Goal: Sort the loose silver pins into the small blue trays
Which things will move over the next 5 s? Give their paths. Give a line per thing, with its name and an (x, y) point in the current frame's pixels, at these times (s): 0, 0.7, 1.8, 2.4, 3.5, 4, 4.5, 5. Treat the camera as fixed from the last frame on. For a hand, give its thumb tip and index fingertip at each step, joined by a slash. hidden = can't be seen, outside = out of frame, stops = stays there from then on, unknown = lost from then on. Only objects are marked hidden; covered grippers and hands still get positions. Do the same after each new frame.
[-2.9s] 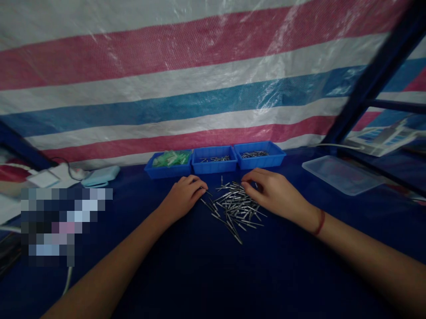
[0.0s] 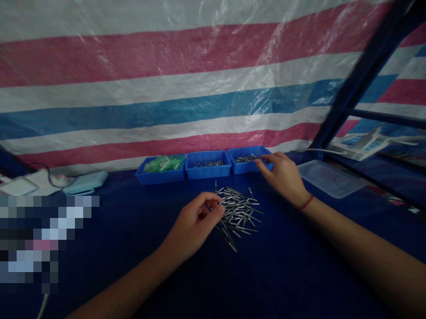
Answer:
silver pin: hidden (202, 210) (226, 208) (222, 208) (263, 149) hidden hidden hidden
left hand: (221, 205)/(221, 202) (199, 213)/(204, 207) (227, 212)/(231, 211) (224, 212)/(224, 212) (212, 203)/(212, 204) (201, 203)/(208, 201) (210, 208)/(211, 210) (221, 208)/(219, 205)
right hand: (257, 159)/(257, 159) (236, 195)/(233, 199) (228, 207)/(225, 211) (229, 208)/(224, 210) (262, 152)/(259, 158) (241, 186)/(236, 186) (227, 212)/(221, 213) (222, 212)/(218, 218)

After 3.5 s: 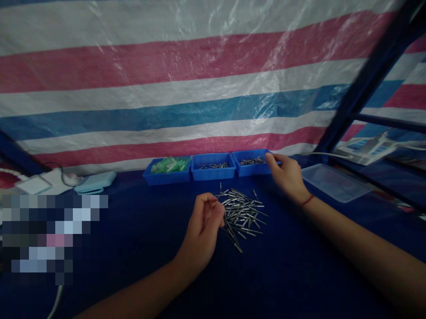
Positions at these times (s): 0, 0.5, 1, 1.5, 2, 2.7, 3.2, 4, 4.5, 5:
silver pin: hidden hidden (223, 210) (229, 206) (229, 205) (228, 205) (233, 203) hidden hidden hidden
left hand: (219, 204)/(218, 205) (207, 204)/(213, 202) (216, 209)/(217, 211) (228, 209)/(226, 206) (227, 207)/(227, 206) (225, 208)/(227, 207) (225, 205)/(227, 205) (218, 205)/(224, 194) (219, 214)/(222, 210) (218, 210)/(218, 212)
right hand: (266, 155)/(264, 161) (246, 188)/(241, 188) (233, 213)/(227, 214) (228, 213)/(224, 219) (228, 214)/(221, 219) (229, 213)/(225, 214) (234, 207)/(229, 203) (265, 163)/(262, 155) (241, 206)/(238, 209) (239, 211)/(237, 217)

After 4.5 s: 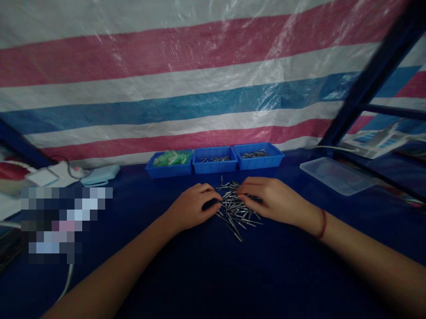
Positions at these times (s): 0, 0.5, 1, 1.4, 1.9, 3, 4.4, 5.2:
silver pin: hidden (221, 203) (226, 193) (231, 198) (231, 199) (224, 195) hidden hidden
left hand: (220, 205)/(223, 202) (219, 201)/(220, 204) (224, 193)/(227, 201) (231, 199)/(236, 208) (232, 200)/(237, 205) (227, 197)/(226, 195) (226, 211)/(216, 212) (213, 208)/(214, 210)
right hand: (242, 197)/(239, 200) (240, 201)/(238, 208) (234, 199)/(230, 195) (236, 199)/(230, 197) (236, 199)/(232, 196) (233, 202)/(224, 204) (252, 177)/(246, 176) (247, 184)/(242, 184)

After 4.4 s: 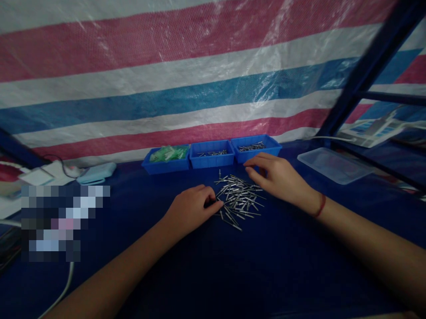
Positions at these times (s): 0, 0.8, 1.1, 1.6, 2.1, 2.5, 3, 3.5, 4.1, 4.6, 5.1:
silver pin: hidden hidden (215, 199) (225, 186) (228, 188) (228, 191) (222, 187) (239, 155) hidden hidden hidden
silver pin: hidden hidden hidden hidden hidden hidden hidden hidden hidden (216, 191) (227, 185)
left hand: (223, 204)/(214, 205) (210, 201)/(212, 203) (210, 203)/(212, 205) (220, 189)/(223, 190) (229, 194)/(233, 193) (231, 196)/(234, 195) (224, 192)/(223, 189) (223, 190)/(219, 181) (209, 187)/(211, 189) (211, 190)/(211, 195) (220, 187)/(218, 179)
right hand: (249, 169)/(243, 168) (244, 177)/(240, 176) (244, 177)/(240, 177) (231, 189)/(226, 188) (231, 188)/(228, 189) (230, 190)/(226, 190) (233, 189)/(227, 186) (249, 160)/(246, 163) (256, 157)/(254, 151) (242, 177)/(236, 171) (230, 192)/(226, 201)

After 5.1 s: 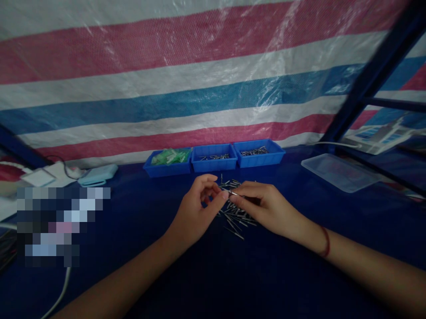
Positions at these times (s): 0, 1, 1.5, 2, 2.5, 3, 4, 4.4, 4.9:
silver pin: (230, 191) (228, 195) (237, 192) (263, 151) hidden hidden hidden hidden hidden
silver pin: hidden hidden hidden hidden (218, 211) (222, 207) (227, 196) stops
left hand: (222, 193)/(220, 185) (225, 194)/(228, 193) (229, 196)/(233, 199) (224, 196)/(229, 188) (214, 214)/(219, 209) (218, 206)/(218, 205) (224, 193)/(225, 193) (225, 193)/(226, 194) (225, 193)/(228, 191)
right hand: (232, 199)/(228, 208) (229, 199)/(223, 202) (239, 197)/(234, 197) (265, 154)/(264, 145) (247, 182)/(244, 181) (241, 196)/(237, 197) (230, 202)/(229, 212) (229, 207)/(230, 219) (229, 206)/(228, 214)

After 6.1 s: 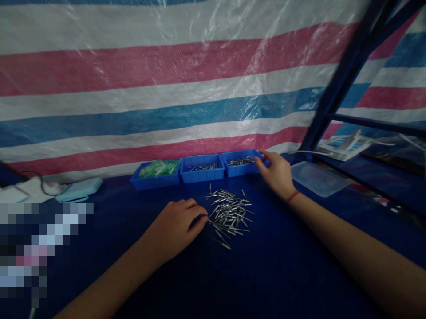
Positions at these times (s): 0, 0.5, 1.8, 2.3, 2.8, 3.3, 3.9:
silver pin: (212, 222) (208, 220) (215, 208) (210, 207) (242, 160) hidden hidden
silver pin: hidden hidden hidden hidden hidden (209, 221) (214, 203)
left hand: (206, 215)/(209, 216) (200, 217)/(203, 217) (219, 214)/(223, 219) (211, 210)/(211, 208) (213, 215)/(215, 210) (204, 218)/(205, 220) (213, 207)/(211, 217)
right hand: (256, 156)/(256, 150) (236, 183)/(231, 180) (218, 210)/(215, 208) (216, 211)/(214, 212) (248, 158)/(247, 161) (235, 185)/(229, 185) (221, 204)/(216, 201)

